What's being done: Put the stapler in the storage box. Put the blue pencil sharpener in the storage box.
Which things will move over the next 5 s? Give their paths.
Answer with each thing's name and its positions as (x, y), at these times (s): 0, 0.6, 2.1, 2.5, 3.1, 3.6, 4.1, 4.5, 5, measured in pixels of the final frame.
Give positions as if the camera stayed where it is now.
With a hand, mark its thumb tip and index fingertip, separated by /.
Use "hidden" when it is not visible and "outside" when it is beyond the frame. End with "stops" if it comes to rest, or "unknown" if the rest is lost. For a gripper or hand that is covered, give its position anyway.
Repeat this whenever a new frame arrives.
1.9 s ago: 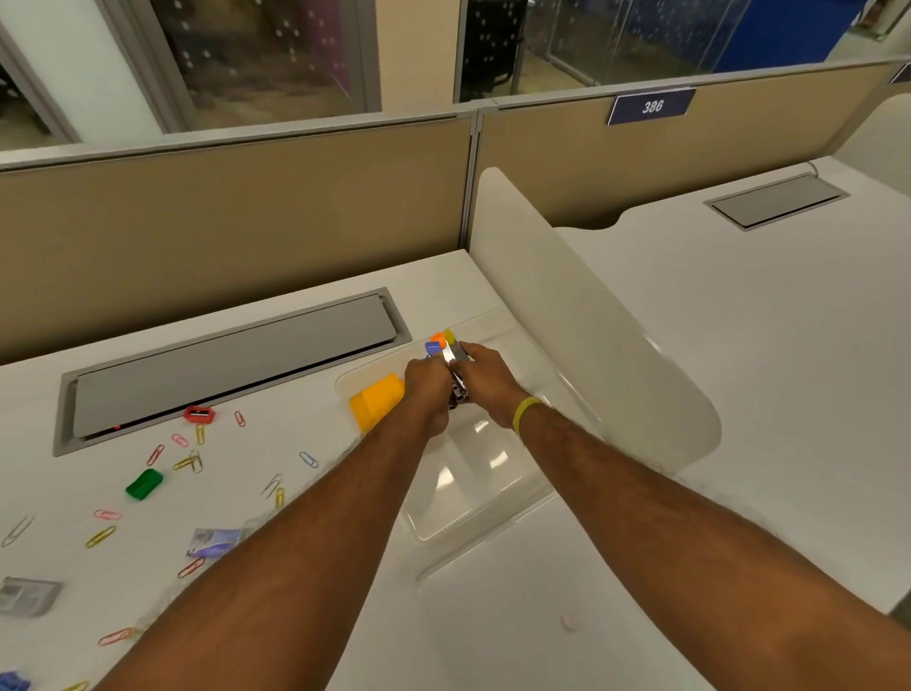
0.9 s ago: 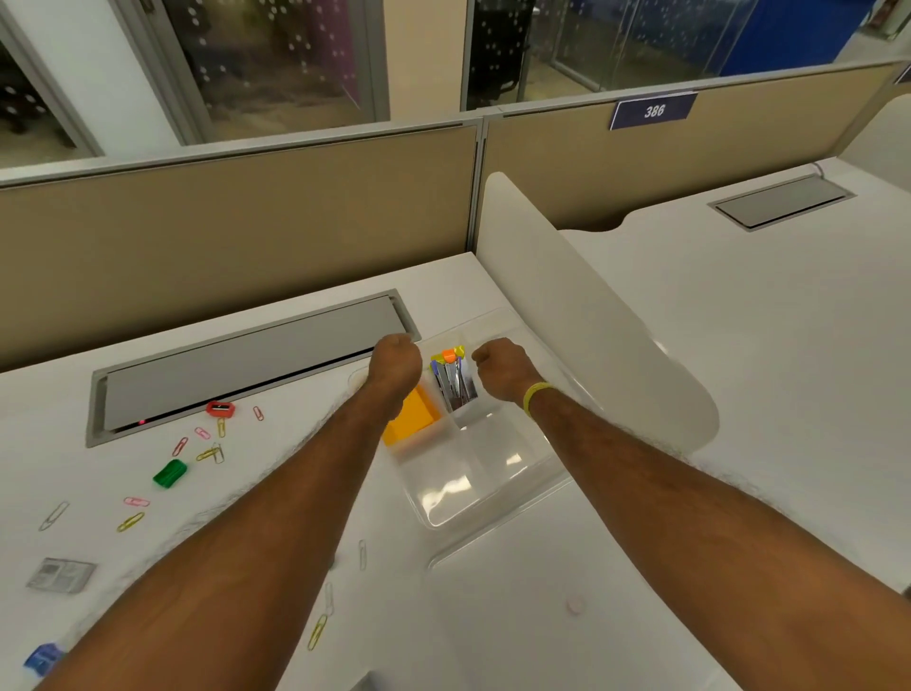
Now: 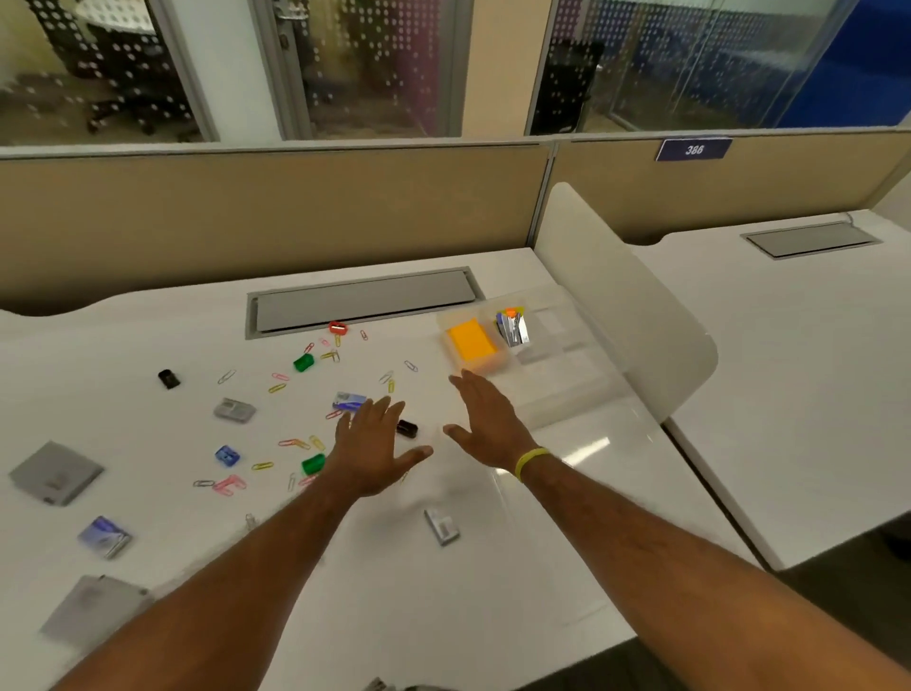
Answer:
small blue and gray packet: (443, 526) (443, 526) (259, 467) (262, 488) (261, 488) (228, 522) (162, 557) (1, 603) (50, 559)
small blue and gray packet: (349, 402) (349, 402) (349, 402) (343, 401) (279, 424) (221, 517) (153, 556) outside (43, 554)
small blue and gray packet: (104, 537) (104, 537) (104, 537) (104, 537) (104, 537) (104, 537) (104, 537) (91, 535) (53, 512)
left hand: (431, 444)/(399, 399) (378, 531)/(353, 466) (281, 476)/(266, 445) (253, 453)/(261, 449) (240, 459)/(258, 454) (194, 506)/(227, 492) (114, 547)/(138, 529) outside (10, 546)/(20, 528)
right hand: (445, 425)/(456, 375) (415, 531)/(434, 474) (357, 426)/(362, 423) (342, 408)/(345, 388) (268, 427)/(265, 415) (212, 548)/(204, 497) (134, 585)/(131, 536) (75, 550)/(102, 520) (39, 530)/(69, 502)

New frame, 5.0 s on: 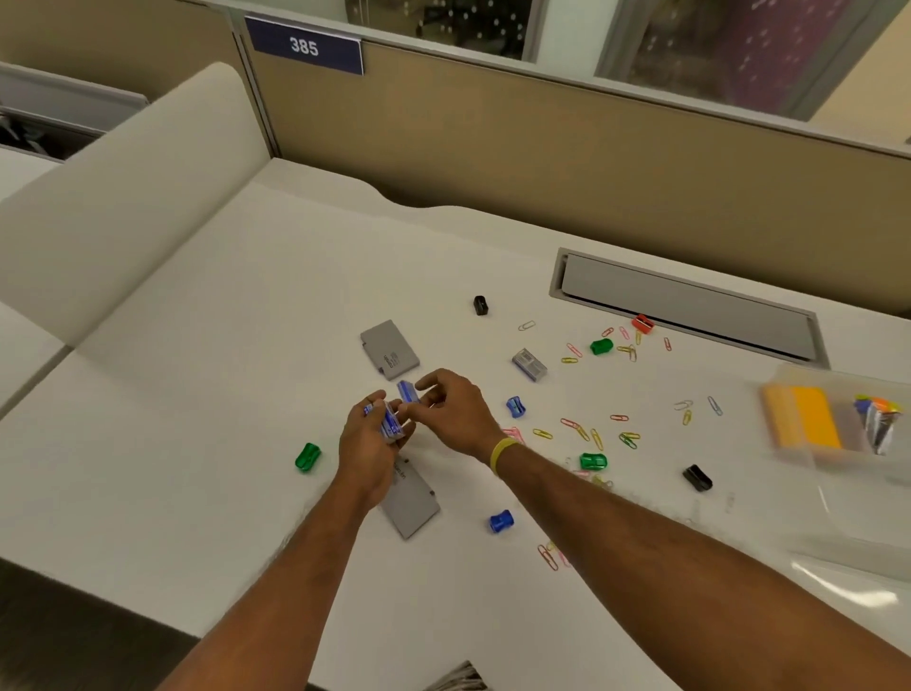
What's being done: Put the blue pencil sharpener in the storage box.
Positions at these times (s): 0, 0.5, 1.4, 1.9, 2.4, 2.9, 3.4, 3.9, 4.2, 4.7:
small blue and gray packet: (386, 423) (434, 409) (461, 393) (531, 427) (674, 486) (822, 493) outside outside outside outside
small blue and gray packet: (391, 422) (444, 406) (480, 403) (554, 442) (718, 507) (886, 515) outside outside outside hidden
small blue and gray packet: (407, 392) (445, 397) (482, 400) (556, 435) (712, 501) (873, 510) outside outside outside hidden
small blue and gray packet: (530, 365) (530, 365) (496, 375) (563, 429) (721, 500) (885, 510) outside outside outside hidden
left hand: (378, 405)/(386, 393) (433, 392)/(442, 385) (476, 387)/(475, 376) (549, 422)/(552, 413) (681, 462)/(699, 468) (809, 468)/(784, 467) (817, 461)/(796, 451) (815, 457)/(794, 444) (819, 465)/(795, 448) (812, 508)/(765, 463)
right hand: (402, 405)/(418, 390) (470, 391)/(479, 378) (498, 383)/(502, 371) (567, 440)/(567, 425) (685, 507)/(708, 486) (849, 508)/(877, 496) outside outside outside outside

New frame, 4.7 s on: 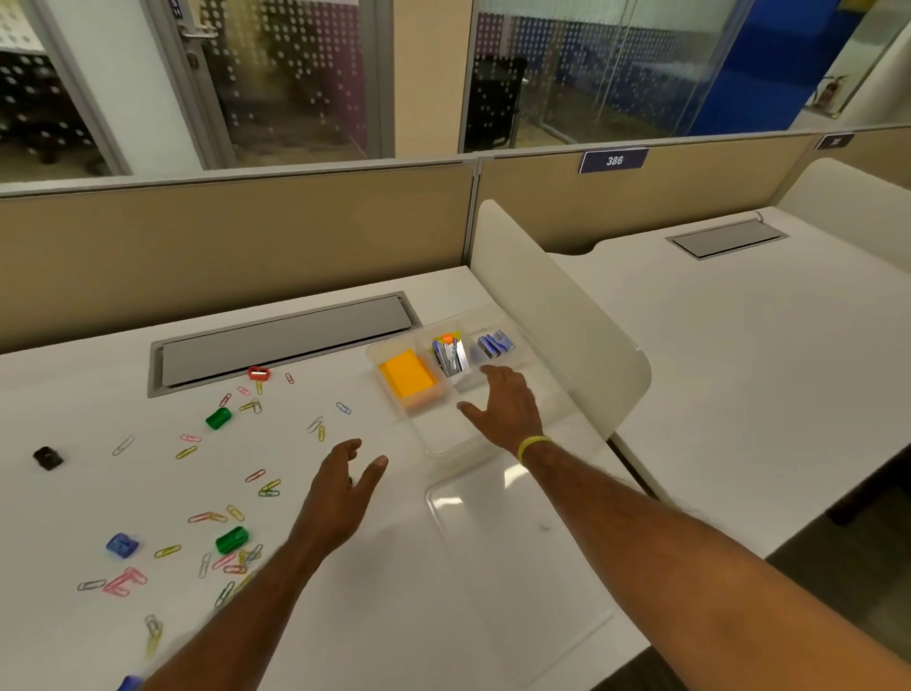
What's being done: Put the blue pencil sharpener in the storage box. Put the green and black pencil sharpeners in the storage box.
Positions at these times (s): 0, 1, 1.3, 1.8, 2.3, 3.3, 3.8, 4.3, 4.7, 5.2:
blue pencil sharpener: (131, 684) hidden hidden (122, 690) (62, 660) (45, 652) (37, 649) (34, 629) hidden hidden
blue pencil sharpener: (122, 544) (122, 544) (122, 544) (122, 544) (122, 544) (122, 544) (105, 540) (18, 617) outside outside
green pencil sharpener: (232, 540) (232, 540) (232, 540) (232, 540) (231, 543) (42, 673) (40, 629) (49, 613) (16, 630) (13, 618)
left hand: (380, 460)/(356, 442) (239, 688)/(203, 602) (173, 679)/(150, 631) (131, 676)/(132, 639) (34, 652)/(53, 629) (16, 638)/(35, 652) outside/(42, 599) outside/(34, 589) outside outside
right hand: (458, 405)/(484, 370) (289, 651)/(326, 545) (251, 646)/(277, 548) (208, 575)/(218, 526) (227, 551)/(209, 520) (110, 560)/(121, 537) (87, 556)/(97, 528) (55, 557)/(49, 545) (59, 512)/(58, 502) (49, 468)/(31, 463)

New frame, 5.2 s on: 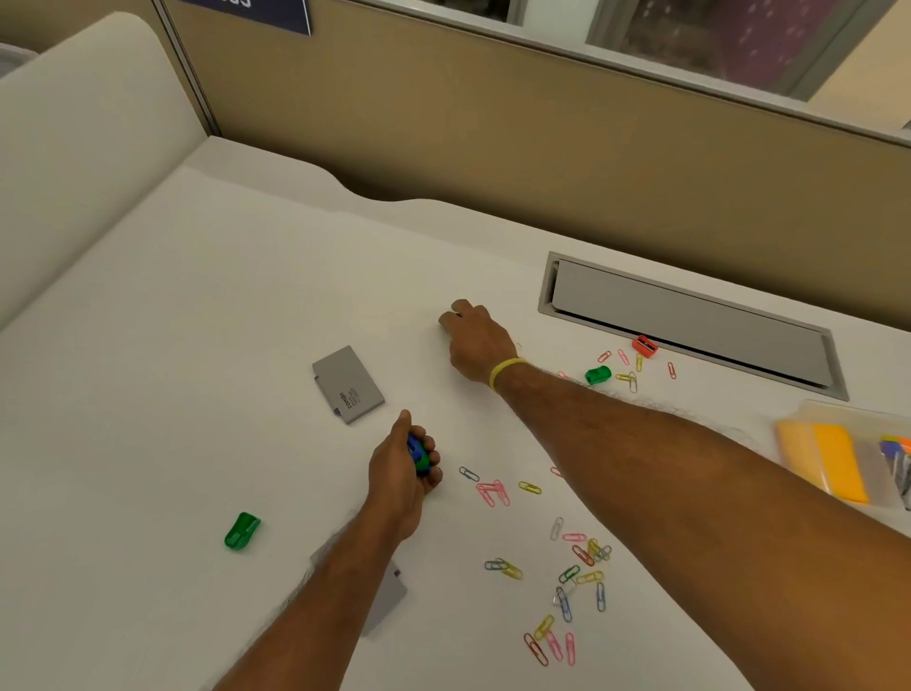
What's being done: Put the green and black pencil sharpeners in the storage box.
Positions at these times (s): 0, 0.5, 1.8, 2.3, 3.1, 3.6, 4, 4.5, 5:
blue pencil sharpener: (416, 450) (400, 452) hidden hidden hidden (788, 576) (887, 530) (844, 571) (844, 571)
green pencil sharpener: (423, 463) (413, 465) (218, 629) (264, 592) hidden hidden hidden (860, 593) (860, 593)
green pencil sharpener: (242, 531) (242, 531) (242, 532) (286, 526) (597, 603) (695, 578) (769, 559) (856, 537) (856, 537)
black pencil sharpener: (457, 309) (413, 393) (195, 621) (244, 579) (589, 606) (694, 592) (773, 582) (868, 569) (868, 569)
left hand: (408, 416)/(425, 438) (386, 421)/(415, 431) (172, 600)/(182, 630) (225, 561)/(240, 585) (609, 614)/(639, 610) (867, 624)/(876, 603) outside outside (826, 582)/(774, 523)
right hand: (465, 339)/(449, 322) (403, 408)/(404, 373) (249, 552)/(218, 530) (256, 555)/(257, 542) (635, 598)/(602, 586) (862, 610)/(831, 577) outside outside (894, 603)/(902, 566)

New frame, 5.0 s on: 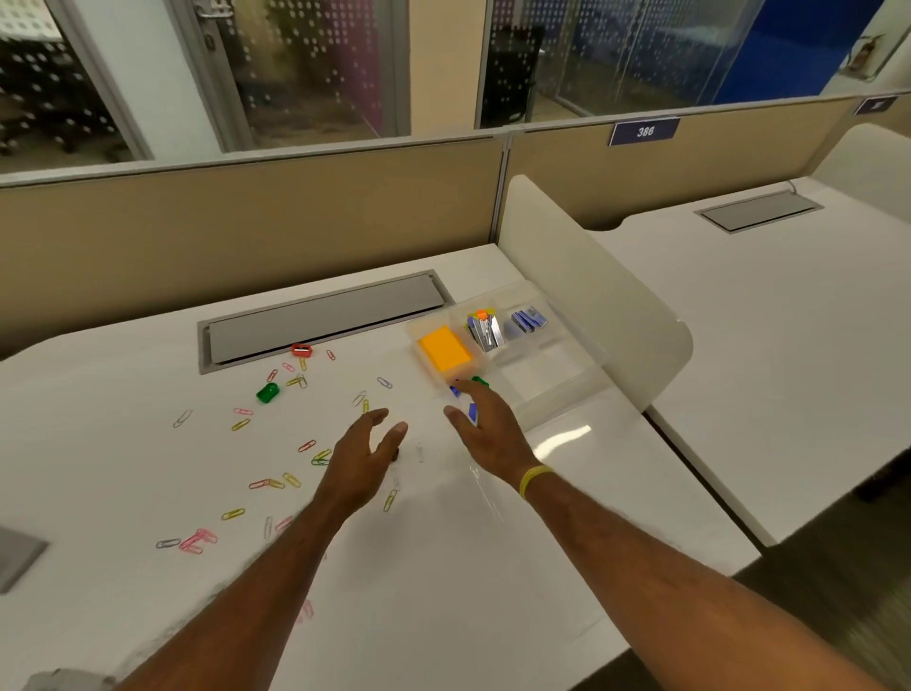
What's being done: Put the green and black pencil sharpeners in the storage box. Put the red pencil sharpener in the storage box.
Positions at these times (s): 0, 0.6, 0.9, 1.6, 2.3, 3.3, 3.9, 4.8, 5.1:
black pencil sharpener: (384, 452) (384, 452) (384, 452) (355, 456) (228, 438) hidden hidden (299, 448) hidden
green pencil sharpener: (268, 392) (268, 392) (268, 392) (268, 392) (268, 392) (239, 423) (241, 441) (305, 436) (349, 457)
red pencil sharpener: (302, 350) (302, 350) (302, 350) (302, 350) (302, 350) (302, 350) (302, 350) (314, 426) (359, 456)
left hand: (401, 427)/(385, 413) (348, 537)/(308, 481) (319, 543)/(283, 492) (292, 479)/(278, 459) (231, 435)/(236, 417) (221, 406)/(236, 398) (221, 412)/(230, 410) (285, 414)/(296, 411) (328, 425)/(351, 428)
right hand: (445, 412)/(451, 388) (388, 516)/(396, 454) (379, 498)/(387, 446) (336, 451)/(344, 433) (274, 408)/(277, 406) (226, 418)/(231, 407) (291, 356)/(304, 342) (307, 414)/(299, 411) (332, 458)/(331, 449)

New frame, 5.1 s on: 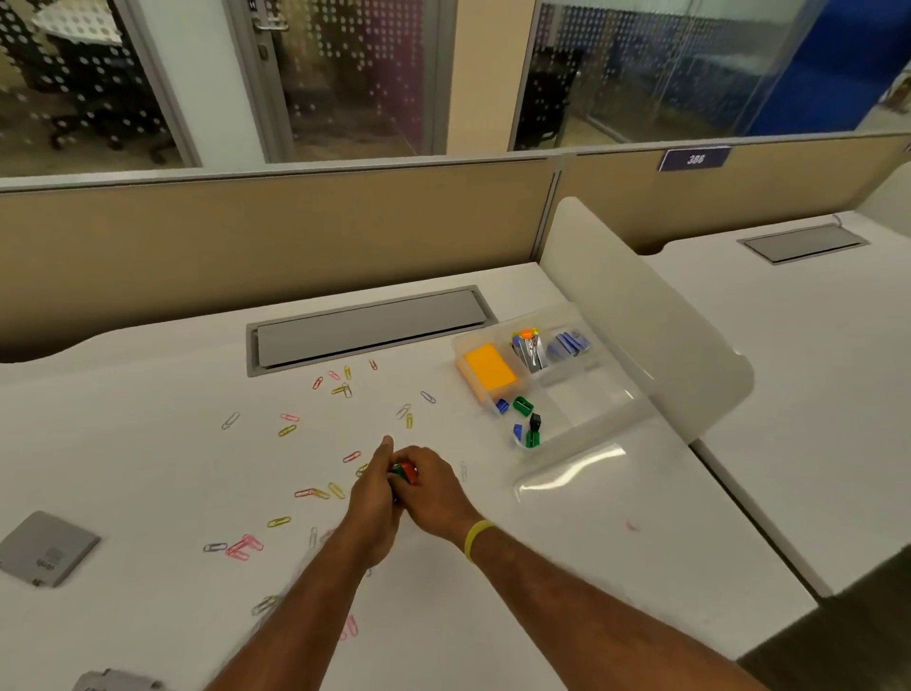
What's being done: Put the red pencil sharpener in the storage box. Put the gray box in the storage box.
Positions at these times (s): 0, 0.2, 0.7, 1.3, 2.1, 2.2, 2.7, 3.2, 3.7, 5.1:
green pencil sharpener: (399, 472) (421, 460) (469, 434) (520, 407) stops
red pencil sharpener: (411, 472) (453, 469) (490, 446) (529, 422) stops
flat gray box: (117, 681) (117, 681) (117, 681) (117, 681) (117, 681) (117, 681) (117, 681) (117, 681) outside outside
left hand: (389, 440)/(408, 444) (438, 440)/(435, 434) (530, 380)/(544, 393) (500, 383)/(487, 377) (417, 544)/(372, 485) (399, 569)/(352, 504) (294, 645)/(247, 578) (29, 687)/(32, 661) outside outside
right hand: (388, 473)/(386, 463) (437, 470)/(434, 462) (531, 398)/(521, 397) (542, 401)/(538, 387) (422, 533)/(430, 461) (406, 553)/(414, 475) (320, 637)/(321, 544) outside/(142, 637) outside/(94, 673) (28, 585)/(59, 515)

